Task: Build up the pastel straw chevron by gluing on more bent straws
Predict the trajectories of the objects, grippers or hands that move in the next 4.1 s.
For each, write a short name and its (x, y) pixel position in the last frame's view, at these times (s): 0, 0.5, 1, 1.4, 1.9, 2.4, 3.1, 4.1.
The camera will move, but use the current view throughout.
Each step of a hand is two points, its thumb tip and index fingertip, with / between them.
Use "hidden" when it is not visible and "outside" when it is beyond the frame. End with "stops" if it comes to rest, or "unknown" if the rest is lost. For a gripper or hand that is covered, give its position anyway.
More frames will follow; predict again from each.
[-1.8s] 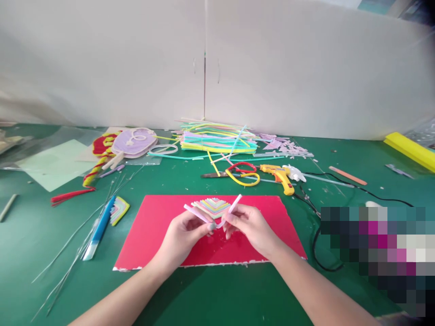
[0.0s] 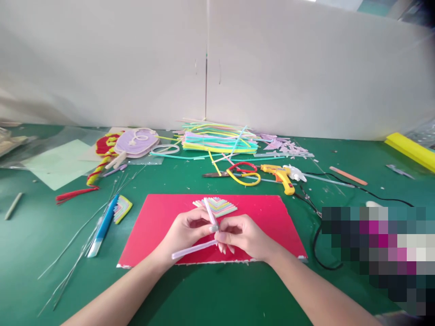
pale lilac V-bent straw: (217, 241) (224, 217) (213, 222) (216, 221) stops
left hand: (220, 228)/(216, 228) (216, 220)/(217, 214) (215, 217)/(211, 220) (212, 214)/(212, 215) (217, 228)/(220, 205) (221, 237)/(220, 211) (221, 236)/(222, 212) (222, 239)/(229, 216)
right hand: (215, 236)/(218, 244) (222, 216)/(224, 226) (223, 214)/(220, 220) (231, 205)/(232, 208) (227, 206)/(230, 212) (232, 207)/(235, 209) (236, 203)/(235, 203) (236, 206)/(238, 209)

